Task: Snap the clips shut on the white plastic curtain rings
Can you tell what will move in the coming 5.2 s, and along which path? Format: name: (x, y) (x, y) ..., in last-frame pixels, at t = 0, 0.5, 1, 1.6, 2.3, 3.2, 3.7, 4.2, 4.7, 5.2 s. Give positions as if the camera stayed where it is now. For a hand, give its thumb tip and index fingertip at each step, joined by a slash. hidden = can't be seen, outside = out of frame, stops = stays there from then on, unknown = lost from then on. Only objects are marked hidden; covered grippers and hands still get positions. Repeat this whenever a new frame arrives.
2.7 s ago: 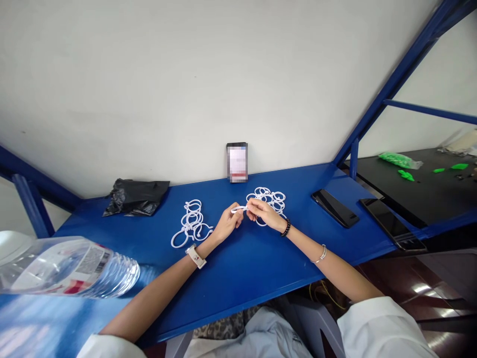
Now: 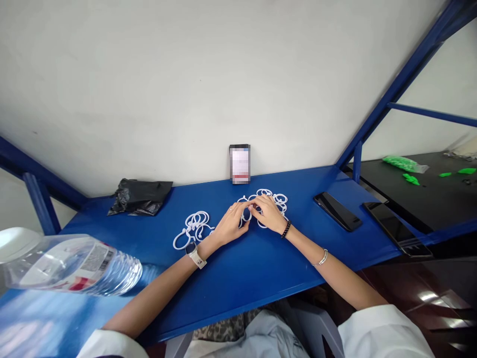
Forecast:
white plastic curtain ring: (245, 212) (246, 207) (244, 206) (244, 207) (246, 206) (247, 206) (264, 194) hidden hidden hidden
white plastic curtain ring: hidden hidden (234, 221) (234, 221) (234, 221) (234, 221) (234, 221) (241, 218) (249, 210) (245, 206)
left hand: (247, 220)/(254, 203) (245, 216)/(250, 200) (242, 208)/(246, 207) (243, 209)/(247, 209) (244, 207)/(242, 210) (246, 207)/(235, 205) (239, 206)/(231, 210) (244, 220)/(242, 217) (251, 216)/(249, 202) (244, 205)/(247, 211)
right hand: (249, 207)/(248, 208) (250, 208)/(247, 208) (251, 204)/(247, 203) (250, 203)/(246, 202) (252, 201)/(248, 202) (253, 204)/(251, 204) (264, 194)/(264, 200) (257, 200)/(258, 207) (252, 201)/(259, 214) (250, 203)/(252, 210)

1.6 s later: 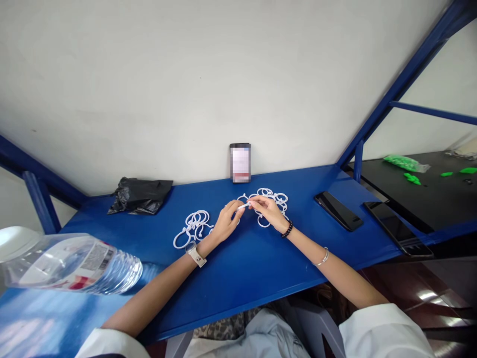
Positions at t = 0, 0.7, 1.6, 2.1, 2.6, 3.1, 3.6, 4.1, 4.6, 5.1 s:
white plastic curtain ring: (244, 206) (246, 205) (248, 205) (264, 194) hidden hidden hidden hidden hidden hidden
white plastic curtain ring: (234, 220) (234, 220) (234, 220) (234, 220) (242, 217) (249, 209) (245, 205) (245, 207) (243, 209) (247, 211)
left hand: (243, 208)/(248, 209) (244, 206)/(243, 209) (246, 206)/(236, 204) (239, 205)/(232, 210) (245, 219)/(243, 216) (252, 216)/(250, 202) (244, 204)/(247, 210) (244, 205)/(243, 217) (245, 206)/(241, 218) (249, 211)/(251, 219)
right hand: (251, 202)/(247, 202) (253, 201)/(249, 201) (253, 203)/(252, 203) (265, 193)/(265, 199) (258, 199)/(258, 206) (252, 200)/(259, 213) (251, 202)/(252, 209) (250, 202)/(253, 212) (250, 203)/(255, 212) (257, 197)/(263, 207)

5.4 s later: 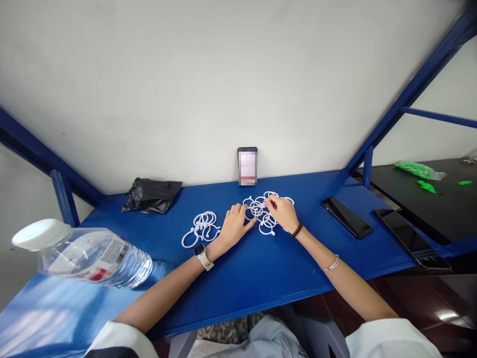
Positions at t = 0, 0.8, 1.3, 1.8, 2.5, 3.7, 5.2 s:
white plastic curtain ring: hidden hidden (248, 229) (251, 223) (251, 209) (250, 212) (256, 208)
left hand: (256, 218)/(250, 208) (227, 226)/(228, 229) (256, 220)/(256, 224) (259, 214)/(258, 222) (256, 206)/(255, 216) (255, 210)/(254, 222) (254, 217)/(250, 214)
right hand: (266, 199)/(269, 209) (262, 204)/(265, 213) (258, 212)/(254, 208) (253, 218)/(252, 217) (259, 203)/(262, 214) (258, 203)/(263, 216) (261, 203)/(261, 205)

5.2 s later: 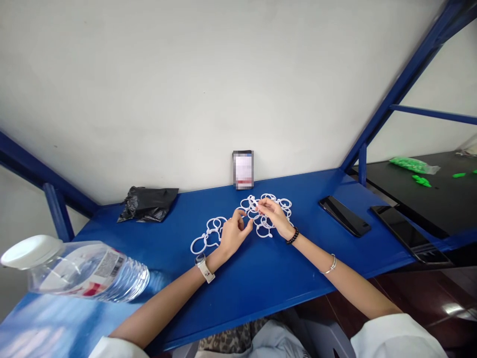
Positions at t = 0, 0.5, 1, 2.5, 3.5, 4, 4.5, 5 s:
white plastic curtain ring: (253, 212) (249, 215) (249, 212) (250, 219) (264, 205) hidden hidden hidden
white plastic curtain ring: (221, 223) (221, 223) (221, 223) (221, 223) (221, 223) (232, 224) (254, 220) (255, 217)
left hand: (252, 221)/(248, 217) (250, 220)/(251, 207) (244, 221)/(251, 207) (254, 222)/(249, 227) (241, 225)/(247, 214) (241, 228)/(254, 218) (254, 231)/(264, 230) (248, 217)/(252, 217)
right hand: (258, 206)/(258, 208) (252, 214)/(252, 211) (252, 212)/(251, 209) (251, 219)/(252, 219) (264, 205)/(260, 206) (261, 207)/(256, 209) (251, 222)/(245, 220) (252, 212)/(252, 217)

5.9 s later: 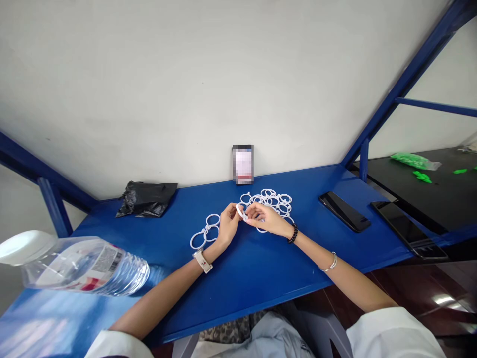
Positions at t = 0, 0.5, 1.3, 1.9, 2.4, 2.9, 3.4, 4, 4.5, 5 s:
white plastic curtain ring: (241, 211) (245, 209) (240, 215) (244, 210) (243, 213) (270, 197) hidden hidden hidden hidden
white plastic curtain ring: (213, 220) (213, 220) (213, 220) (213, 220) (213, 220) (213, 220) (223, 217) (235, 214) (242, 213) (246, 212)
left hand: (244, 208)/(243, 211) (241, 206)/(249, 209) (239, 206)/(246, 207) (248, 208)/(251, 209) (248, 209)/(249, 211) (236, 212)/(233, 210) (226, 218)/(235, 213) (231, 215)/(228, 203) (240, 216)/(240, 207) (242, 211)/(240, 212)
right hand: (247, 221)/(246, 215) (253, 210)/(249, 206) (245, 218)/(248, 224) (250, 207)/(253, 215) (250, 210)/(254, 217) (267, 194)/(271, 202) (263, 200)/(265, 208) (244, 224)/(241, 213) (247, 217)/(247, 218) (250, 205)/(250, 216)

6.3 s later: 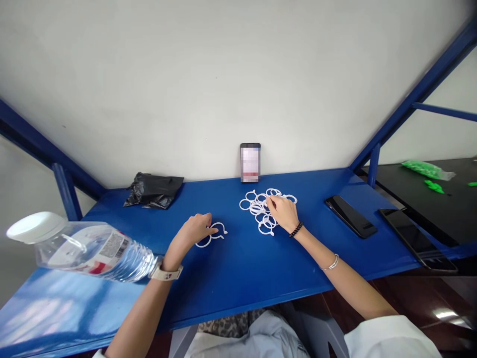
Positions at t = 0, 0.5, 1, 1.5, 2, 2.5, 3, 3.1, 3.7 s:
white plastic curtain ring: (218, 231) (233, 221) (246, 215) (243, 214) (247, 215) (246, 218) (238, 211) (235, 210) (233, 214)
white plastic curtain ring: (203, 240) hidden hidden hidden hidden hidden hidden (234, 222) hidden
left hand: (216, 228)/(210, 228) (225, 220)/(225, 223) (241, 213)/(239, 216) (244, 213)/(246, 215) (245, 212)/(240, 222) (245, 213)/(237, 225) (245, 212)/(239, 209) (242, 213)/(234, 204) (242, 221)/(237, 213)
right hand: (268, 197)/(270, 208) (257, 207)/(258, 213) (249, 215)/(250, 213) (252, 210)/(251, 215) (250, 212)/(251, 224) (249, 214)/(253, 224) (257, 204)/(260, 214) (256, 205)/(258, 215) (251, 215)/(249, 220)

